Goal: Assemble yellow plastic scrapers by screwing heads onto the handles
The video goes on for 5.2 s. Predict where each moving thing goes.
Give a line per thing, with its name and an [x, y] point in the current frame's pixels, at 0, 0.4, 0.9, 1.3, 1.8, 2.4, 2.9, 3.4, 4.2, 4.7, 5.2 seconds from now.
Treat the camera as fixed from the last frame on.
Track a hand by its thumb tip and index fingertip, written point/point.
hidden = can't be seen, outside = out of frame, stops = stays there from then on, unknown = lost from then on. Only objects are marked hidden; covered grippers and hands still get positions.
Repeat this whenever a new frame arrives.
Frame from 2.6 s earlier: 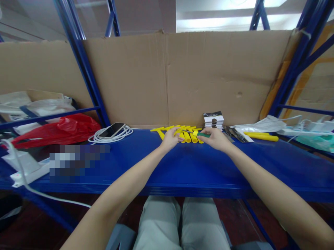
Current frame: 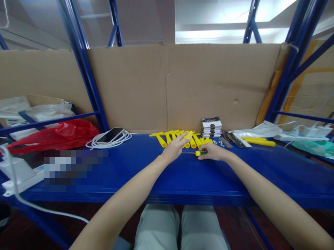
flat yellow scraper head plate: [188, 136] [193, 140] [191, 143] [191, 142] [190, 142] [188, 145] [181, 142] stops
left hand: [181, 143]/[191, 142] [184, 146]/[194, 146] [197, 146]/[194, 142] [197, 147]/[193, 141] [193, 144]/[192, 142] [189, 148]/[190, 144] [184, 144]/[183, 140] stops
right hand: [198, 157]/[200, 155] [196, 140]/[196, 143] [197, 139]/[198, 139] [197, 140]/[198, 139] [192, 142]/[194, 145] [192, 141]/[197, 140] [192, 180]/[192, 177] [191, 177]/[188, 174] [185, 169]/[184, 170] [186, 163]/[186, 165] [218, 138]/[218, 141]

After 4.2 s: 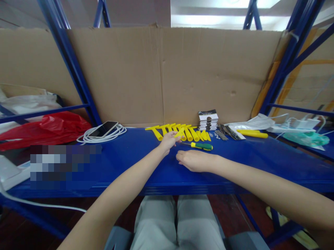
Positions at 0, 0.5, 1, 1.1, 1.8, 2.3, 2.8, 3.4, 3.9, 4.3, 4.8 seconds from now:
flat yellow scraper head plate: [178, 135] [177, 134] [177, 134] [177, 134] [177, 135] [187, 135] [195, 124] [207, 132] [208, 136] stops
left hand: [181, 137]/[180, 133] [180, 136]/[179, 132] [179, 136]/[179, 132] [180, 135]/[179, 132] [180, 136]/[180, 133] [182, 138]/[182, 134] [178, 130]/[181, 132] [169, 133]/[170, 127] [165, 139]/[161, 133] [165, 134]/[164, 135] [169, 137]/[163, 136]
right hand: [181, 162]/[180, 162] [182, 156]/[182, 158] [214, 131]/[214, 134] [215, 134]/[215, 136] [215, 135]/[211, 133] [193, 137]/[185, 128] [200, 128]/[199, 130] [205, 128]/[205, 129] [202, 130]/[202, 129] [215, 130]/[213, 131] [249, 132]/[248, 128]

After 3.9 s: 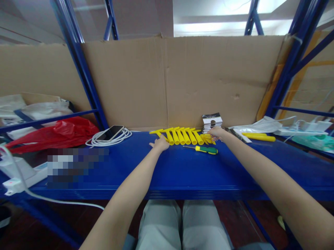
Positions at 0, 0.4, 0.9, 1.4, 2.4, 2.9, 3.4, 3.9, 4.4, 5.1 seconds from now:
yellow T-shaped scraper with head: [256, 137] [256, 137] [254, 135] [244, 129] [218, 115] [195, 134] [195, 136] [161, 134] [167, 138] [170, 140]
black and white cardboard sleeve: [240, 136] [240, 136] [239, 136] [230, 129] [207, 111] [188, 127] [184, 126] [188, 136] [211, 115] [209, 119]
left hand: [169, 142]/[165, 136] [169, 138]/[168, 138] [173, 140]/[167, 139] [171, 136]/[166, 132] [185, 139]/[183, 127] [183, 131]/[185, 127] [177, 128]/[180, 122] [163, 128]/[153, 125] [170, 129]/[167, 127] [174, 131]/[172, 128]
right hand: [206, 133]/[206, 132] [219, 133]/[217, 134] [255, 135]/[254, 131] unknown

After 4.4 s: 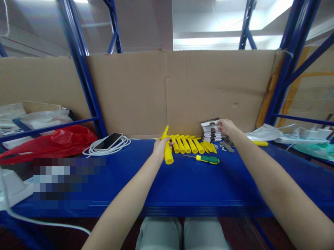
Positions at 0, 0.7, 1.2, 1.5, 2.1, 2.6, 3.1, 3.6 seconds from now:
black and white cardboard sleeve: [211, 123] [210, 127] [211, 132] [210, 131] [209, 130] [214, 129] stops
left hand: [170, 138]/[167, 135] [174, 140]/[172, 137] [175, 141]/[173, 137] [177, 141]/[176, 138] [176, 142]/[177, 139] [174, 141]/[177, 141] [169, 135]/[177, 139] [172, 139]/[170, 136]
right hand: [217, 122]/[216, 121] [213, 126]/[216, 124] [214, 128]/[218, 129] [216, 126]/[219, 125] [211, 125]/[210, 129] [205, 157]/[199, 152] [207, 163]/[205, 159] [209, 160]/[206, 157]

